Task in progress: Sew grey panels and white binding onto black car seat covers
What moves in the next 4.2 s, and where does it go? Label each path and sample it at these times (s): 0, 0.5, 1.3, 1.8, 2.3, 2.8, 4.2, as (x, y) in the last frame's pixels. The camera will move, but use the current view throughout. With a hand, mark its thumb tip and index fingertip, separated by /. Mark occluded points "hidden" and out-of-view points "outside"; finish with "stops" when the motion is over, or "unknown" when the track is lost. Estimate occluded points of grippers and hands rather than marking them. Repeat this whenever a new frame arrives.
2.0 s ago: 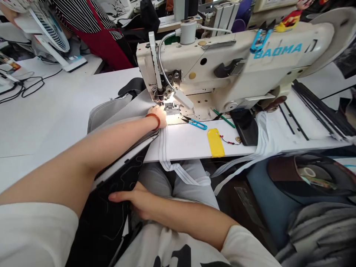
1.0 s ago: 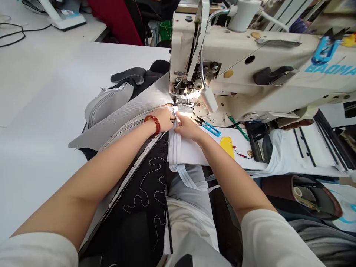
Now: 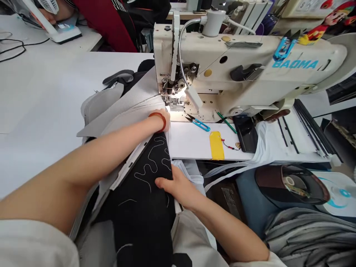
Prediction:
black and grey car seat cover: (131, 163) (135, 157) (138, 146) (137, 139) (138, 137) (136, 143) (137, 149)
white binding strip: (170, 148) (172, 144) (173, 145) (166, 130) (167, 130) (172, 139) (173, 141)
blue thread snips: (199, 123) (199, 123) (195, 121) (173, 116) (174, 117) (176, 119) (200, 113)
left hand: (163, 130)/(165, 122) (163, 124)/(164, 126) (167, 118)/(174, 115) (159, 111)/(162, 110) (166, 113)/(169, 115) (163, 124)/(164, 113) (164, 124)/(166, 119)
right hand: (151, 182)/(149, 171) (165, 125)/(165, 114) (201, 125)/(196, 121) (171, 116)/(172, 114) (174, 117)/(176, 118) (177, 122)/(178, 120) (172, 115)/(166, 112)

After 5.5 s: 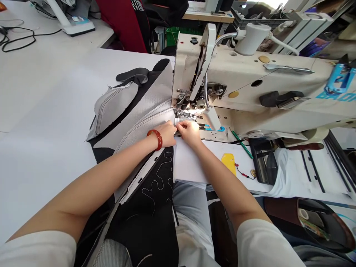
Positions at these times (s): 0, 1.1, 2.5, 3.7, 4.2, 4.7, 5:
black and grey car seat cover: (139, 163) (137, 163) (143, 157) (133, 158) (44, 176) hidden (60, 192)
left hand: (173, 141)/(173, 137) (175, 139)/(175, 135) (178, 132)/(176, 130) (97, 177)/(110, 168) unknown
right hand: (177, 125)/(175, 129) (163, 152)/(153, 155) (174, 147)/(171, 138) (185, 146)/(174, 144) (103, 175)/(91, 172) outside (124, 168)/(124, 160)

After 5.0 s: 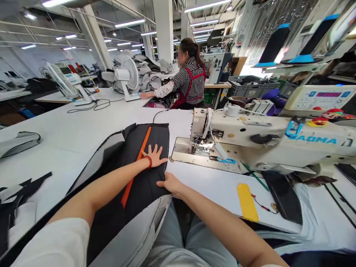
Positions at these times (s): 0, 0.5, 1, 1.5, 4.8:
black and grey car seat cover: (114, 193) (125, 191) (131, 193) (127, 201) (169, 210)
left hand: (169, 158)/(164, 148) (91, 169)/(85, 163) (125, 178)/(129, 162) (163, 143)/(162, 138) unknown
right hand: (155, 183)/(155, 177) (156, 164)/(156, 156) (120, 230)/(109, 229) (158, 181)/(160, 175) (172, 182)/(165, 188)

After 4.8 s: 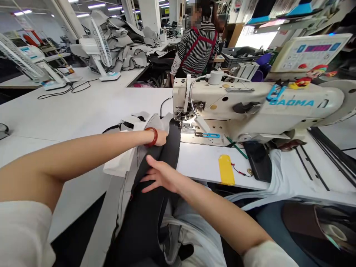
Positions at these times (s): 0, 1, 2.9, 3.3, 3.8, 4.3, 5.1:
black and grey car seat cover: (146, 185) (141, 173) (136, 173) (139, 169) (141, 168) (137, 173) (142, 164)
right hand: (147, 159)/(144, 166) (157, 200)/(149, 200) (153, 184)/(151, 188) (160, 176)/(159, 183) (165, 177)/(165, 184) (157, 190)/(153, 194) (164, 180)/(167, 187)

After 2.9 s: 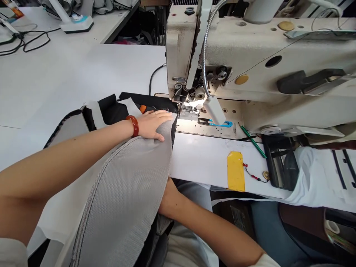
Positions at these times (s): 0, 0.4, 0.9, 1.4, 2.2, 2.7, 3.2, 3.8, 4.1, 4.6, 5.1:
black and grey car seat cover: (114, 178) (117, 175) (120, 172) (116, 177) (120, 168) (118, 170) (146, 150) (139, 157) (118, 171) (114, 172) (117, 166)
white strip with black plastic edge: hidden hidden hidden hidden hidden hidden outside outside outside outside (236, 222)
left hand: (163, 137)/(172, 118) (167, 136)/(175, 116) (171, 134)/(178, 115) unknown
right hand: (140, 187)/(138, 190) (148, 181)/(146, 189) (154, 180)/(155, 188) (145, 197)/(140, 200) (153, 185)/(157, 194) (143, 201)/(146, 208) (331, 162)/(312, 149) outside outside unknown

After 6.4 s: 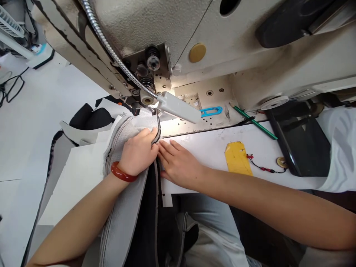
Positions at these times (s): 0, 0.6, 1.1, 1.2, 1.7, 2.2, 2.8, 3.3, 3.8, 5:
black and grey car seat cover: (108, 189) (110, 189) (112, 190) (108, 196) (115, 195) (109, 202) (107, 196) (109, 187) (106, 192) (108, 194)
white strip with black plastic edge: (165, 174) (165, 176) (163, 161) (163, 164) (164, 157) (162, 160) (159, 165) (160, 155) (162, 160) hidden
left hand: (152, 143)/(155, 129) (153, 142)/(160, 133) (155, 130)/(156, 123) (156, 139)/(155, 129) (152, 135)/(155, 136) (157, 154)/(157, 130) (151, 143)/(154, 134) (148, 138)/(155, 133) (153, 148)/(157, 132) (149, 120)/(152, 126)
right hand: (157, 171)/(156, 150) (157, 172)/(156, 149) (156, 180)/(159, 180) (150, 212)/(149, 221) (162, 190)/(160, 186) (157, 220)/(158, 214) (153, 188)/(165, 191) (149, 168)/(152, 170) (160, 157)/(157, 160) (148, 156)/(142, 157)

